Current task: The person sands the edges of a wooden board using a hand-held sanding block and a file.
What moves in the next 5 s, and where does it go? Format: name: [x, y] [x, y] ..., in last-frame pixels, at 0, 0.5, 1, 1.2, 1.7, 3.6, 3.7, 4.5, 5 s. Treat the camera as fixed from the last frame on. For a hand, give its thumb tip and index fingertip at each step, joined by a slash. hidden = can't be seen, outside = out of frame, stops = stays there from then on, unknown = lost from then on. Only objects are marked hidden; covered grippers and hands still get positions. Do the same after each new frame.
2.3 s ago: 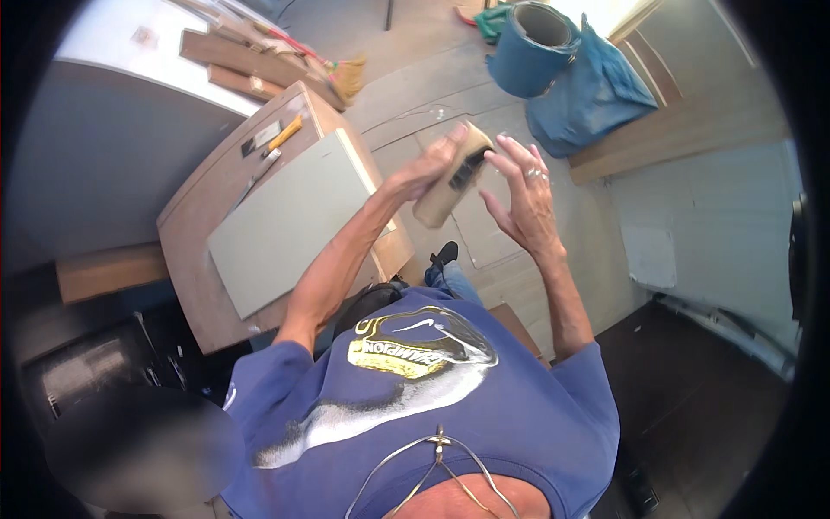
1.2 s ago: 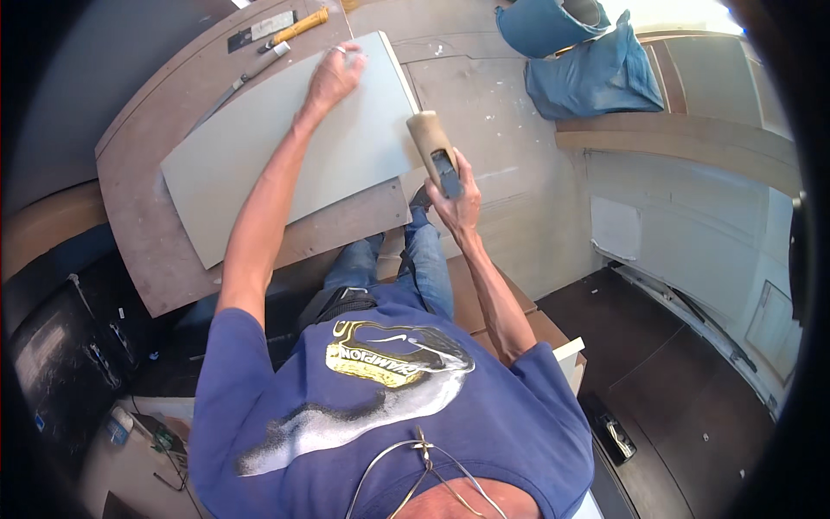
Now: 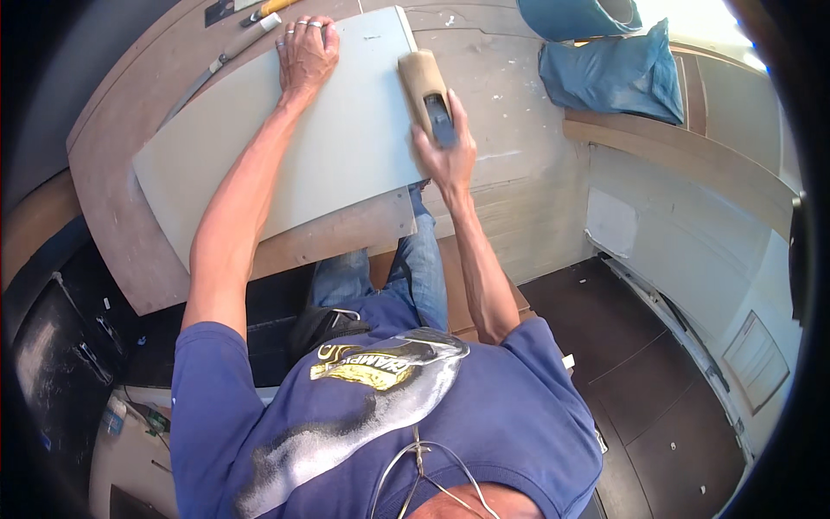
wooden hand plane: [428, 99] [424, 86] [426, 104] [446, 167] [445, 148] outside [487, 58] [457, 178] [458, 171]
pale grey laminated board: [288, 134] [294, 133] [292, 136] [285, 144] [276, 144] [279, 144] [273, 152] [326, 159] [318, 153]
right hand: [422, 137]/[458, 102] [417, 125]/[451, 87] [422, 138]/[454, 101] [435, 181]/[468, 148] [431, 165]/[463, 130] [411, 3]/outside [464, 83]/[501, 58] [447, 203]/[478, 171] [447, 191]/[477, 159]

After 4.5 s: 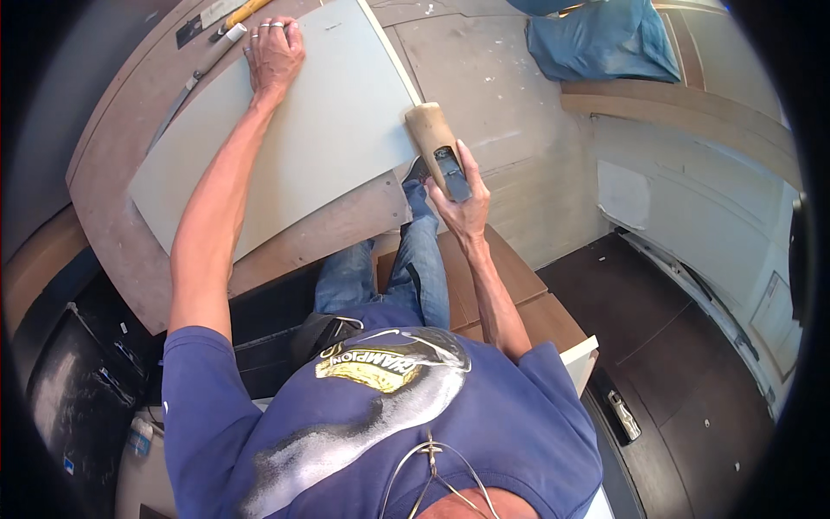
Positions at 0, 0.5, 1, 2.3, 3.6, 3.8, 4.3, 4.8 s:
wooden hand plane: [438, 152] [437, 143] [434, 138] outside [499, 128] [496, 132] [497, 132] [486, 147]
left hand: [295, 25]/[290, 23] [299, 25]/[294, 22] [298, 25]/[292, 23] [301, 29]/[296, 28] [493, 128]/[494, 121] [489, 134]/[481, 128] [492, 137]/[494, 129] [470, 126]/[477, 124]
right hand: [432, 181]/[459, 140] [429, 166]/[455, 127] [424, 161]/[453, 120] [346, 9]/outside [488, 157]/[520, 121] [484, 164]/[515, 128] [487, 162]/[517, 124] [481, 172]/[502, 134]

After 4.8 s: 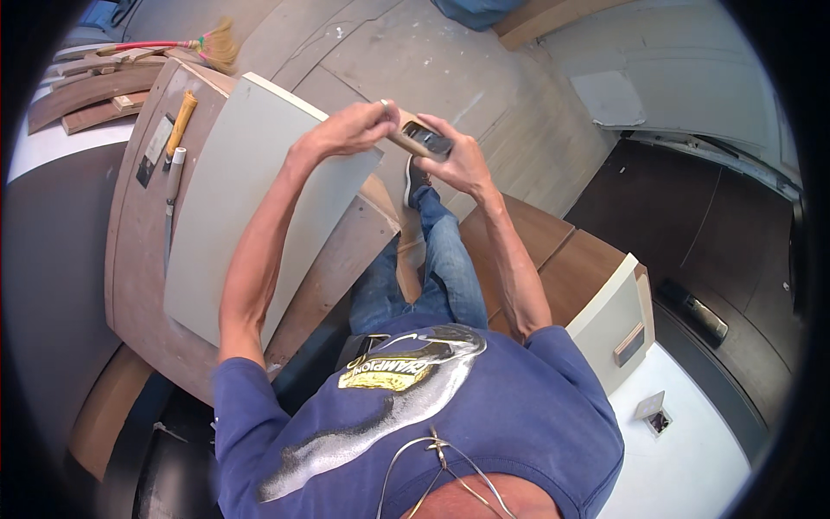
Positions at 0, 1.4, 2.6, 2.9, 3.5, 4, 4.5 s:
wooden hand plane: [415, 135] [487, 135] [388, 157] [313, 101] [350, 128] [283, 93] [234, 58]
left hand: [389, 127]/[395, 122] [351, 136]/[349, 129] [226, 113]/[223, 116] [228, 112]/[226, 115] [226, 115]/[224, 118] [227, 113]/[225, 117] [230, 109]/[228, 113]
right hand: [423, 159]/[424, 115] [493, 149]/[472, 130] [388, 181]/[396, 136] [329, 134]/[335, 87] [363, 160]/[367, 114] [301, 125]/[301, 77] [250, 82]/[250, 43]

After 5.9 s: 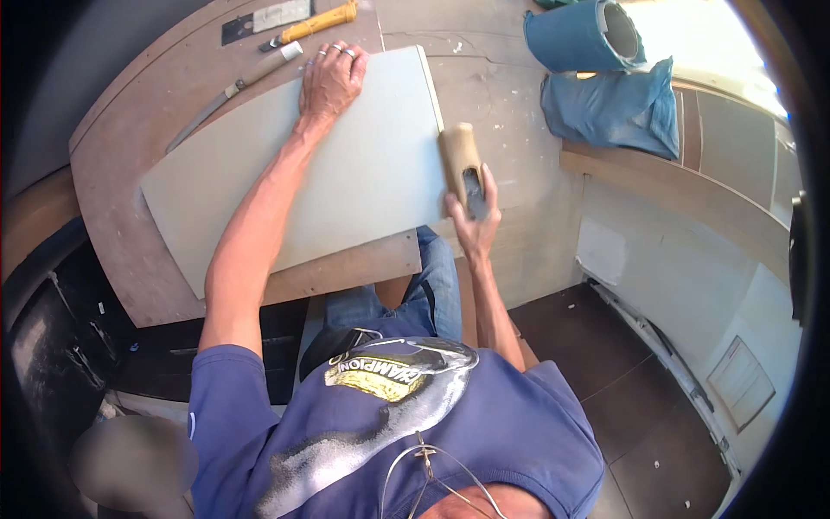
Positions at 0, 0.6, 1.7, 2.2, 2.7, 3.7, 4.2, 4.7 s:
wooden hand plane: [464, 171] [449, 179] [452, 183] [440, 149] [447, 175] [443, 134] [428, 97] [489, 54]
left hand: [363, 56]/[357, 57] [357, 52]/[349, 50] stops
right hand: [449, 193]/[483, 163] [438, 205]/[472, 175] [440, 206]/[472, 174] [430, 176]/[462, 141] [438, 204]/[470, 174] [433, 164]/[467, 131] [419, 126]/[452, 90] [469, 77]/[508, 50]

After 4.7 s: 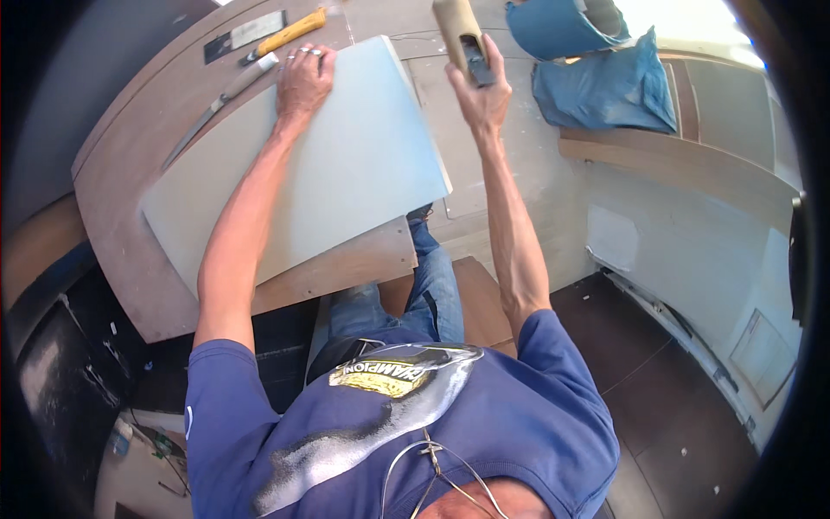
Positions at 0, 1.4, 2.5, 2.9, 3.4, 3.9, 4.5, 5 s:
wooden hand plane: [464, 42] [536, 209] [489, 202] [454, 231] [449, 131] [410, 46] [411, 51] [419, 63]
pale grey laminated board: [298, 166] [293, 163] [293, 163] [293, 163] [284, 190] [301, 197] [301, 193] [305, 187]
left hand: [331, 54]/[327, 54] [519, 187]/[520, 180] [500, 182]/[497, 187] [481, 206]/[488, 185] [379, 54]/[364, 31] [364, 61]/[363, 61] [377, 60]/[370, 58] [381, 59]/[371, 58]
right hand: [447, 66]/[483, 35] [547, 234]/[525, 201] [500, 249]/[536, 202] [480, 249]/[483, 203] [437, 155]/[467, 134] [391, 60]/[427, 34] [396, 68]/[431, 36] [401, 77]/[434, 45]

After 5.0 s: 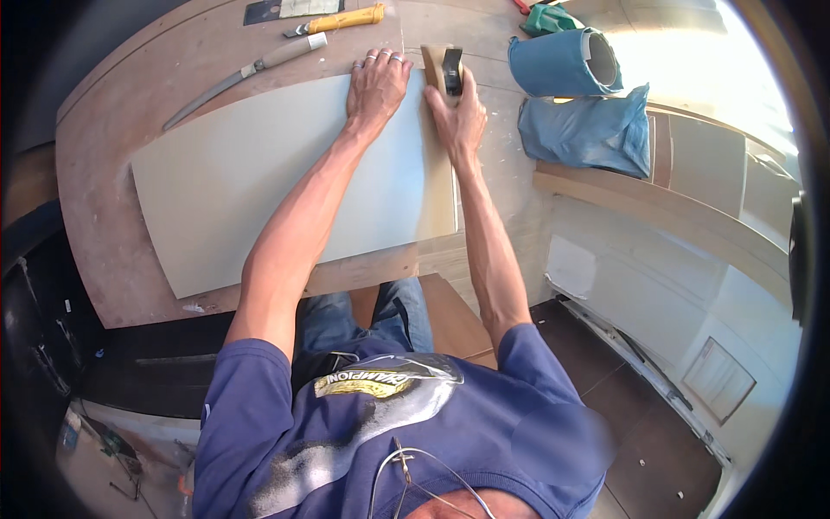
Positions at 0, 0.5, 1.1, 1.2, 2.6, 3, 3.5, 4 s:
wooden hand plane: [444, 77] [456, 170] [445, 61] [447, 85] [448, 90] [445, 96] [452, 96] [458, 198]
right hand: [425, 85]/[460, 64] [440, 186]/[475, 160] [431, 80]/[463, 61] [432, 92]/[464, 73] [434, 98]/[467, 77] [433, 105]/[466, 81] [437, 106]/[471, 81] [443, 214]/[479, 187]

